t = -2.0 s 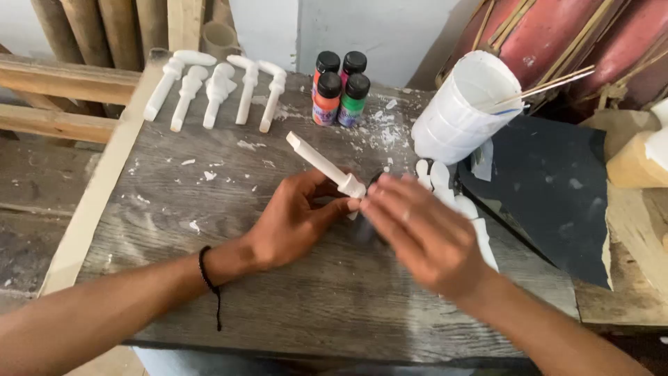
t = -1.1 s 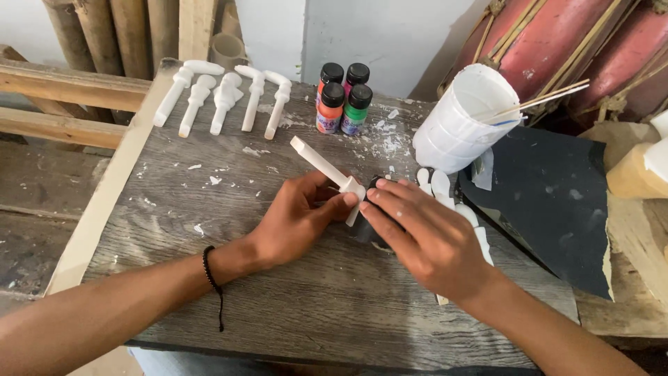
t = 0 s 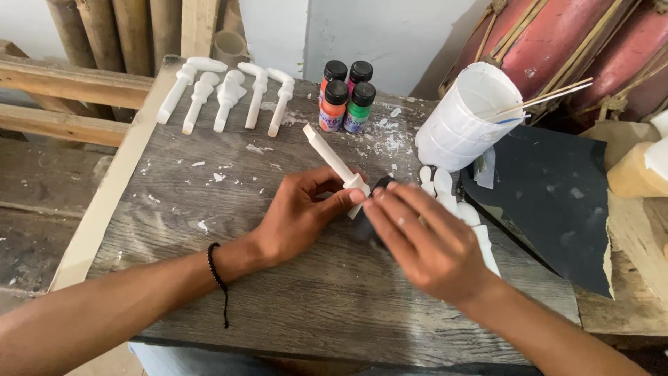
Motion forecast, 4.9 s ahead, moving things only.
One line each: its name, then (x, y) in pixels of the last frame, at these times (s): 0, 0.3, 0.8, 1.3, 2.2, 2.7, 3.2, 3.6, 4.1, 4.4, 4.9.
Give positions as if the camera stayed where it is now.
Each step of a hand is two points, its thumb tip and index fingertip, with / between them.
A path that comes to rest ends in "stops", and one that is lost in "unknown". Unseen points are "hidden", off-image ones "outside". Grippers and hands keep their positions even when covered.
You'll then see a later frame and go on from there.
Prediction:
right hand: (382, 207)/(370, 198) (382, 222)/(366, 208) (367, 221)/(361, 211) (383, 224)/(365, 201) (374, 220)/(362, 216) (378, 219)/(366, 211) (379, 227)/(365, 216) (380, 216)/(371, 205) (376, 224)/(366, 212) (379, 218)/(365, 214) (383, 219)/(366, 214)

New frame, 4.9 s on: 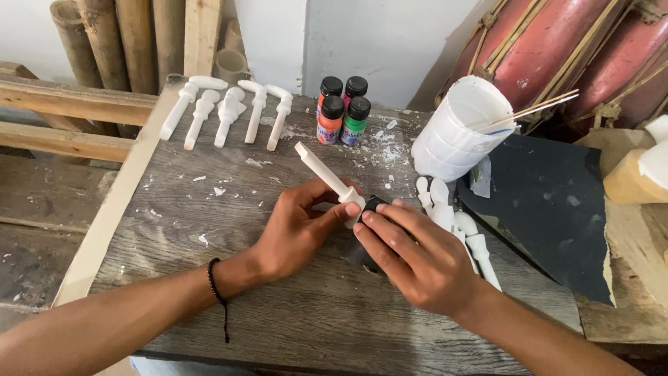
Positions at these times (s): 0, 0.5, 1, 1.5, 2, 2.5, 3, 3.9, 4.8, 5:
small folded black sandpaper: (367, 236) (369, 233) (370, 228) (383, 228) (396, 223) (401, 219) (405, 214) (402, 218) (376, 226) (377, 221)
left hand: (354, 209)/(357, 192) (355, 207)/(358, 193) (354, 209)/(357, 192) (355, 207)/(357, 187) (357, 209)/(358, 189) (354, 207)/(358, 189) (356, 208)/(359, 191) (356, 208)/(359, 191) (361, 209)/(360, 202) (359, 209)/(356, 208)
right hand: (376, 229)/(359, 225) (371, 239)/(363, 222) (372, 222)/(361, 219) (373, 228)/(368, 212) (388, 211)/(378, 207) (391, 211)/(380, 203) (391, 206)/(384, 200) (385, 211)/(380, 204) (381, 226)/(362, 224) (384, 227)/(368, 225)

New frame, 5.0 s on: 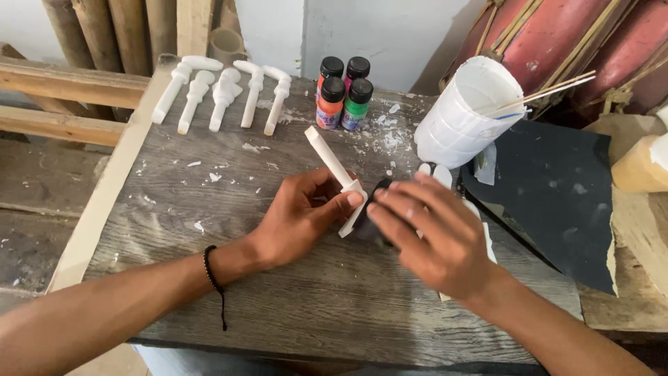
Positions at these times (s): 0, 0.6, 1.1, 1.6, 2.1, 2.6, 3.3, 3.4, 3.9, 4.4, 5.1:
small folded black sandpaper: (378, 209) (375, 218) (368, 223) (370, 235) (376, 220) (369, 217) (367, 220) (353, 247) (375, 218) (402, 196) (372, 254)
left hand: (359, 197)/(357, 195) (358, 197)/(349, 205) (355, 192)/(349, 199) (358, 197)/(344, 208) (356, 195)/(347, 205) (352, 187)/(349, 196) (352, 186)/(342, 199) (352, 189)/(349, 196) (352, 187)/(349, 195) (350, 183)/(355, 185) (347, 175)/(347, 185)
right hand: (385, 216)/(369, 213) (383, 233)/(365, 215) (370, 229)/(358, 218) (362, 244)/(355, 230) (383, 220)/(364, 213) (376, 225)/(358, 213) (370, 214)/(360, 211) (350, 263)/(340, 245) (375, 211)/(361, 211) (437, 189)/(393, 183) (372, 263)/(357, 251)

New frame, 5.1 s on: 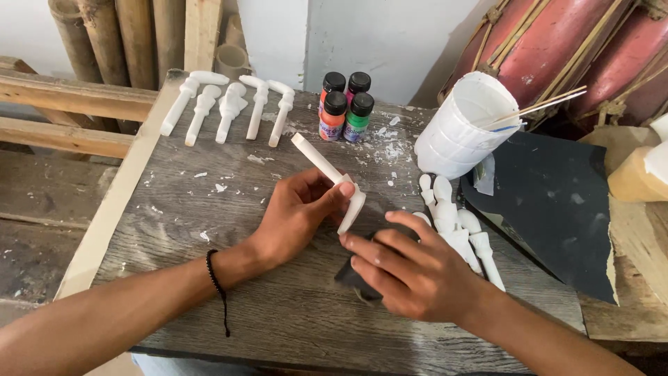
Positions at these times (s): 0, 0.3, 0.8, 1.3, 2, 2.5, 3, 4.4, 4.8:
small folded black sandpaper: (374, 263) (391, 220) (378, 236) (367, 254) (389, 223) (368, 247) (368, 244) (401, 224) (373, 249)
left hand: (349, 186)/(349, 196) (360, 204)/(359, 204) (360, 206)/(350, 217) (359, 213)/(359, 209) (360, 209)/(350, 215) (356, 205)/(352, 206) (359, 204)/(345, 214) (362, 205)/(365, 195) (363, 207)/(365, 198)
right hand: (374, 272)/(359, 261) (411, 221)/(378, 213) (376, 240)/(363, 231) (364, 254)/(359, 245) (390, 218)/(371, 217) (360, 246)/(356, 239) (362, 245)/(354, 239) (394, 212)/(378, 212) (365, 255)/(354, 248)

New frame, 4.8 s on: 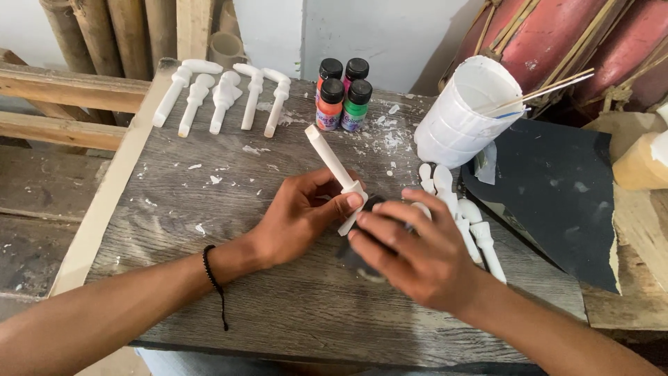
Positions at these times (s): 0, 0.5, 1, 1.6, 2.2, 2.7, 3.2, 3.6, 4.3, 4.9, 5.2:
white carved figurine leg: (338, 170) (340, 171) (339, 172) (339, 172) (337, 171) (340, 171) (339, 170) (339, 170) (348, 159) (341, 167) (338, 167)
small folded black sandpaper: (372, 240) (404, 211) (374, 233) (397, 218) (399, 205) (402, 204) (401, 201) (402, 199) (397, 207) (385, 209) (384, 211)
left hand: (362, 198)/(364, 189) (361, 202)/(363, 201) (359, 202)/(361, 198) (361, 203)/(357, 207) (358, 198)/(358, 201) (361, 200)/(360, 200) (359, 199)/(360, 202) (359, 199)/(361, 196) (354, 191)/(363, 169) (356, 202)/(358, 177) (354, 197)/(360, 173)
right hand: (363, 247)/(352, 240) (385, 207)/(376, 198) (361, 238)/(357, 227) (387, 212)/(378, 205) (382, 207)/(378, 196) (384, 207)/(386, 196) (383, 204)/(383, 200) (383, 203)/(382, 195) (386, 203)/(375, 197) (414, 211)/(370, 208) (383, 211)/(365, 208)

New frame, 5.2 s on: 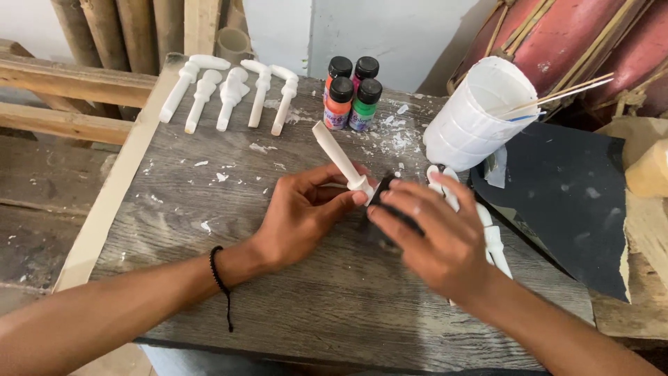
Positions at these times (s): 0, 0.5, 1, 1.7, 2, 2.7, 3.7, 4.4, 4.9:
white carved figurine leg: (347, 167) (342, 170) (345, 170) (350, 160) (366, 156) (381, 170) (387, 188) stops
small folded black sandpaper: (392, 213) (382, 219) (377, 230) (401, 218) (390, 223) (421, 222) (395, 197) (396, 201) (394, 207)
left hand: (362, 198)/(368, 173) (362, 202)/(362, 174) (363, 201)/(366, 180) (347, 180)/(364, 152) (349, 179)/(364, 159) (375, 229)/(374, 174) (375, 229)/(386, 190) (378, 230)/(370, 225) (376, 235)/(385, 207)
right hand: (392, 213)/(373, 210) (373, 225)/(365, 220) (371, 230)/(362, 229) (424, 214)/(382, 212) (412, 214)/(372, 217) (432, 241)/(405, 220) (390, 224)/(381, 223) (391, 229)/(384, 227) (395, 239)/(383, 231)

